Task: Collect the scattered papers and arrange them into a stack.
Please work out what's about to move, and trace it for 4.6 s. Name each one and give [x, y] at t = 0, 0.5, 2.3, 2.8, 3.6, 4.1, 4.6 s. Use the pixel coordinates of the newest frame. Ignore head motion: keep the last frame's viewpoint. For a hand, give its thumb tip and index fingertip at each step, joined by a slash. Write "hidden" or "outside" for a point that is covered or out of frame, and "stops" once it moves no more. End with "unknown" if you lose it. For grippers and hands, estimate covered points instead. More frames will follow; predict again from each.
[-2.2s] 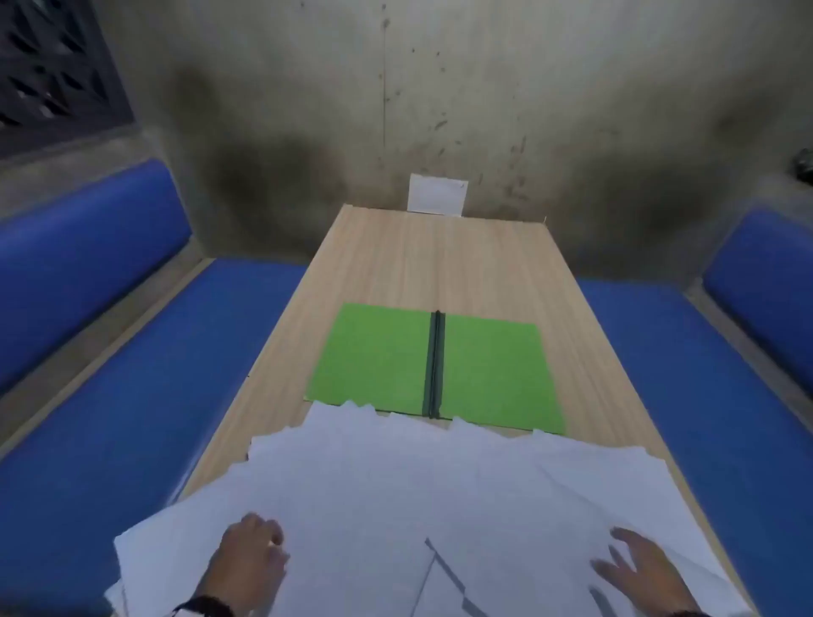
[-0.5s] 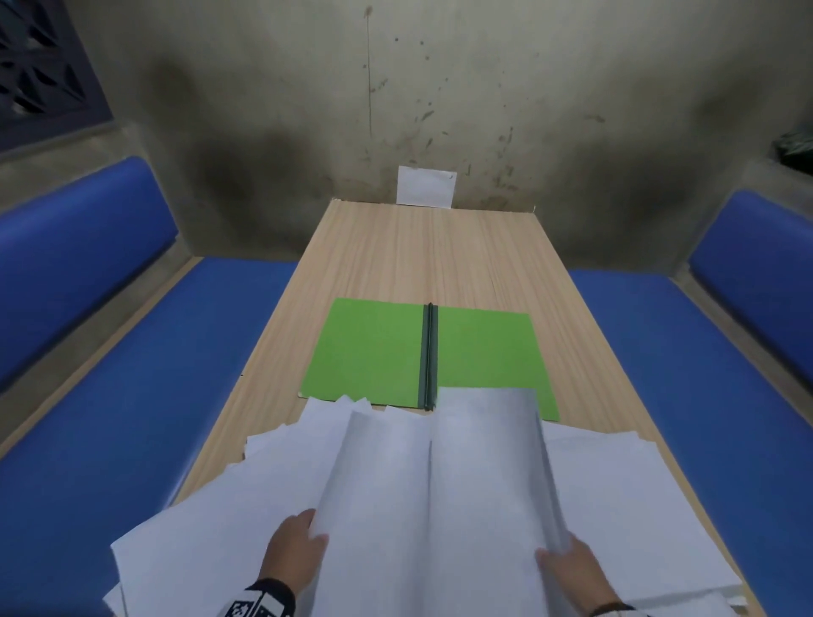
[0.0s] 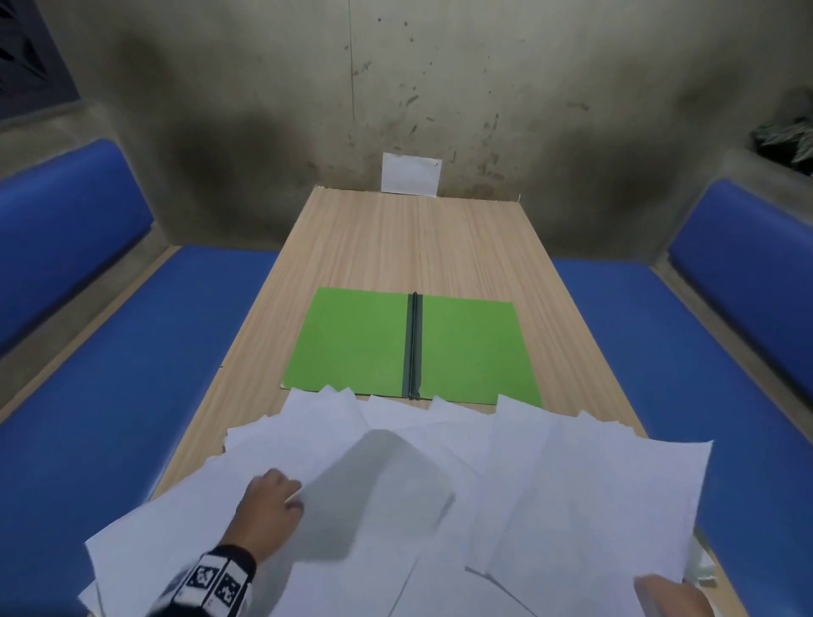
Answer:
stack of white papers: [531, 496] [596, 503] [510, 493] [497, 484] [423, 493] [438, 447] [420, 465]
bunch of white paper sheets: [356, 477] [323, 491] [317, 327] [356, 431] hidden hidden hidden
left hand: [292, 503]/[298, 518] [293, 535]/[304, 529] [261, 332]/[269, 328] [308, 473]/[323, 469] [262, 481]/[272, 462] [294, 446]/[309, 433] [260, 465]/[357, 453]

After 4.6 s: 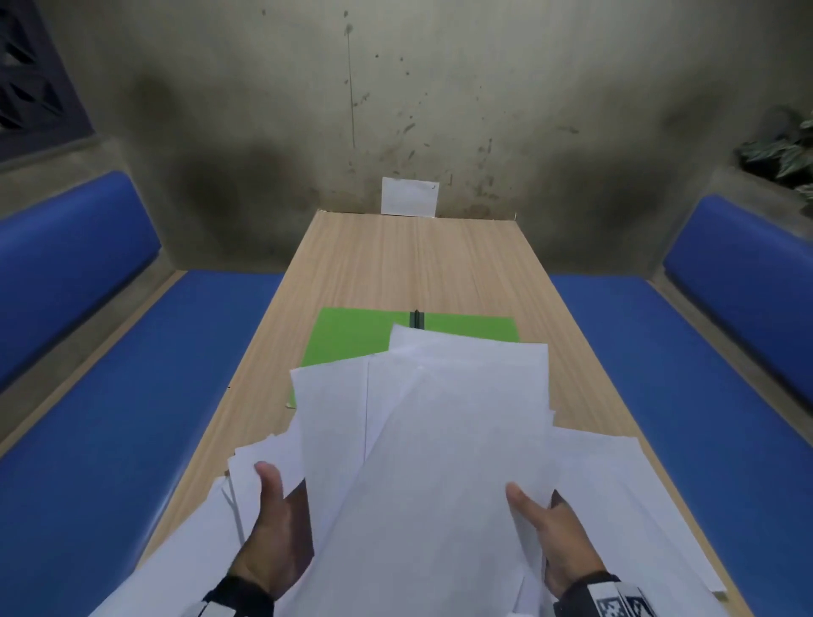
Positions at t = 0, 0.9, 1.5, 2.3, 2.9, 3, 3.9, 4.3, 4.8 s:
stack of white papers: [426, 477] [422, 485] [425, 500] [423, 514] [410, 499] [407, 495] [411, 502] [406, 502] [309, 447]
left hand: [275, 475]/[364, 465] [353, 495]/[339, 443] [366, 497]/[364, 464] [372, 498]/[369, 496] [360, 510]/[359, 478] [362, 490]/[358, 474] [371, 496]/[363, 475] [374, 517]/[364, 492] [264, 458]/[256, 461]
right hand: [501, 479]/[499, 464] [490, 479]/[499, 450] [473, 498]/[482, 465] [498, 516]/[479, 489] [483, 513]/[463, 490] [469, 509]/[463, 475] [467, 478]/[466, 450] [452, 501]/[455, 472] [476, 546]/[514, 497]

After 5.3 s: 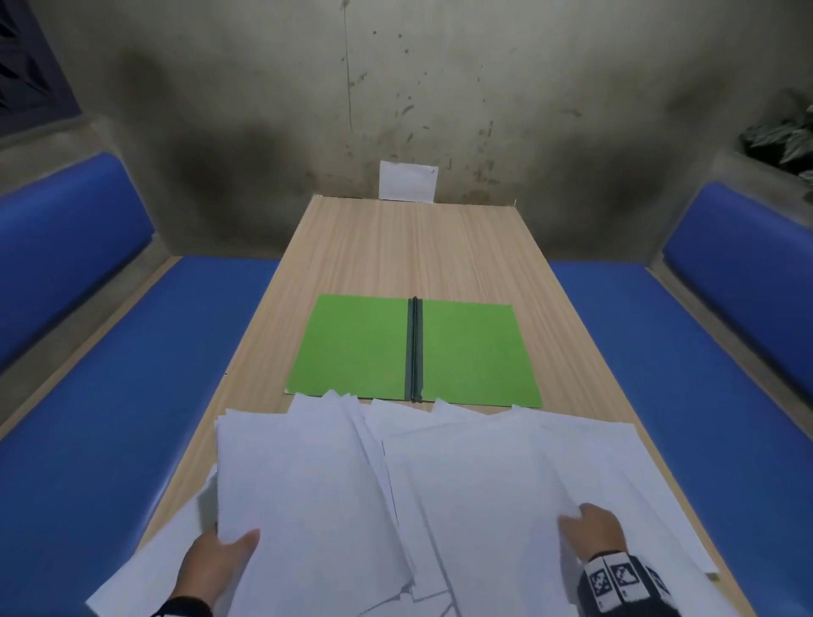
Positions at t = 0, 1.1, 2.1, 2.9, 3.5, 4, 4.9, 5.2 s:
stack of white papers: [309, 509] [315, 506] [293, 504] [292, 503] [278, 493] [237, 448] [376, 519] [325, 500]
bunch of white paper sheets: [483, 515] [564, 514] [697, 401] [495, 504] [559, 457] [583, 471] [497, 500] [510, 496]
left hand: [267, 525]/[249, 530] [271, 528]/[238, 498] [226, 508]/[228, 487] [234, 512]/[233, 491] [223, 506]/[215, 495] [195, 479]/[195, 467] [315, 526]/[317, 506] [267, 508]/[266, 494]
right hand: [567, 517]/[567, 522] [665, 551]/[660, 540] outside [518, 553]/[516, 558] [594, 485]/[605, 475] [637, 496]/[643, 490] [515, 522]/[513, 528] [569, 507]/[573, 503]

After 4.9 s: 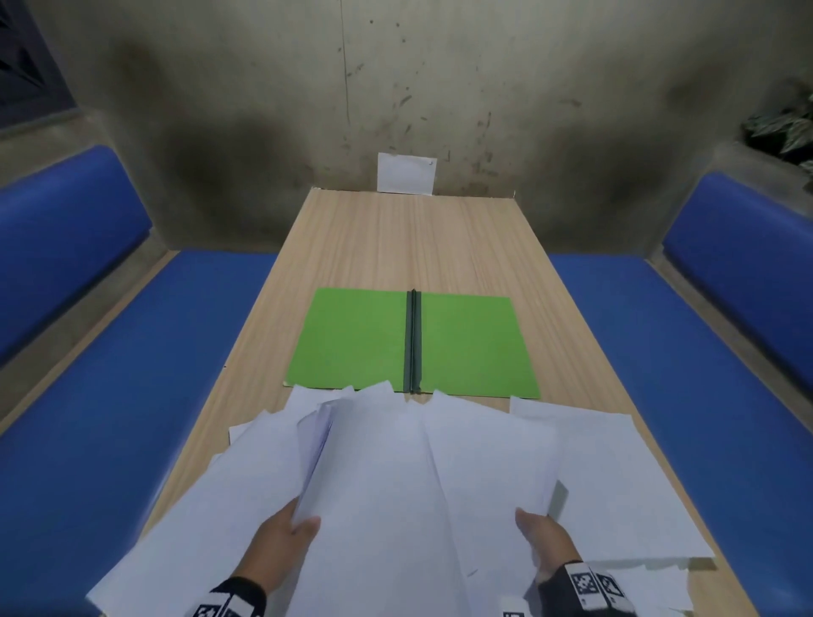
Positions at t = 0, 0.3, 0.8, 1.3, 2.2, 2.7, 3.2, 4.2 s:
stack of white papers: [375, 509] [324, 491] [230, 448] [351, 464] [289, 445] [320, 440] [434, 459] [427, 487]
bunch of white paper sheets: [495, 490] [508, 485] [510, 512] [510, 489] [524, 479] [538, 446] hidden hidden
left hand: [314, 515]/[317, 496] [267, 498]/[266, 484] [199, 482]/[195, 476] [302, 485]/[301, 473] [234, 461]/[227, 455] [263, 442]/[263, 443] [326, 417]/[340, 418] [339, 385]/[341, 412]
right hand: [513, 511]/[511, 517] [566, 495]/[570, 492] [544, 523]/[564, 519] [535, 495]/[534, 482] [585, 478]/[589, 456] [586, 428]/[581, 414] [504, 439]/[494, 424] [510, 385]/[508, 408]

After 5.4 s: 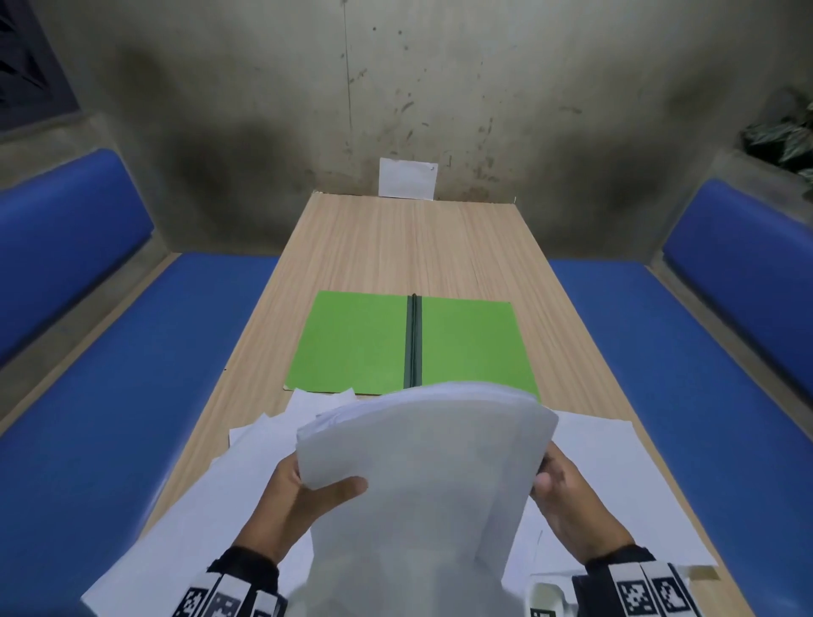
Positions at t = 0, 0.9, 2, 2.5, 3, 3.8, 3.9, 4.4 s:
stack of white papers: [422, 490] [424, 512] [479, 524] [481, 529] [478, 532] [416, 513] [420, 511] [505, 525]
bunch of white paper sheets: [191, 534] [191, 534] [262, 539] [257, 475] [324, 514] [274, 525] [278, 524] [270, 519]
left hand: [370, 494]/[362, 450] [376, 501]/[370, 453] [222, 529]/[193, 486] [218, 475]/[215, 476] [272, 509]/[257, 505] [220, 523]/[218, 509] [222, 526]/[222, 515] [194, 526]/[191, 518]
right hand: [519, 489]/[494, 431] [470, 504]/[469, 467] [542, 554]/[539, 542] [541, 558]/[539, 551] [541, 557]/[539, 555] [467, 497]/[469, 497] [476, 497]/[467, 492] [531, 560]/[547, 544]

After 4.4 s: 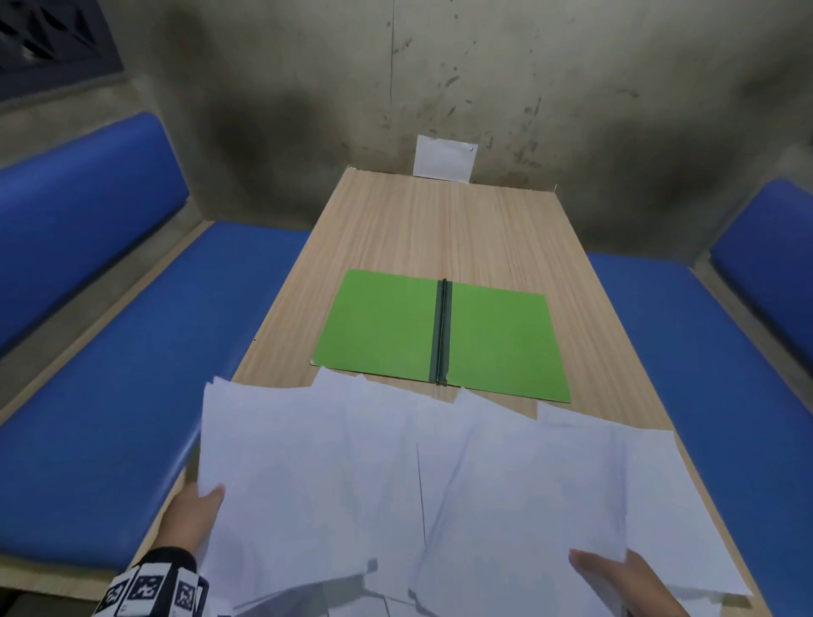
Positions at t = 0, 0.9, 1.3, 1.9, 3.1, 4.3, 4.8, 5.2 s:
stack of white papers: [527, 522] [507, 522] [491, 505] [460, 471] [469, 487] [381, 426] [409, 506] [409, 506]
bunch of white paper sheets: [292, 490] [425, 497] [394, 485] hidden hidden hidden hidden hidden
bunch of white paper sheets: [667, 509] [667, 509] [667, 509] [667, 509] [667, 509] [667, 509] [631, 503] hidden
left hand: [221, 489]/[219, 481] [385, 476]/[382, 469] [335, 460]/[340, 437] [395, 453]/[381, 438] [417, 436]/[409, 400] [348, 455]/[339, 461] [368, 521]/[357, 521] [372, 514]/[364, 518]
right hand: [555, 561]/[569, 545] [556, 583]/[564, 567] unknown

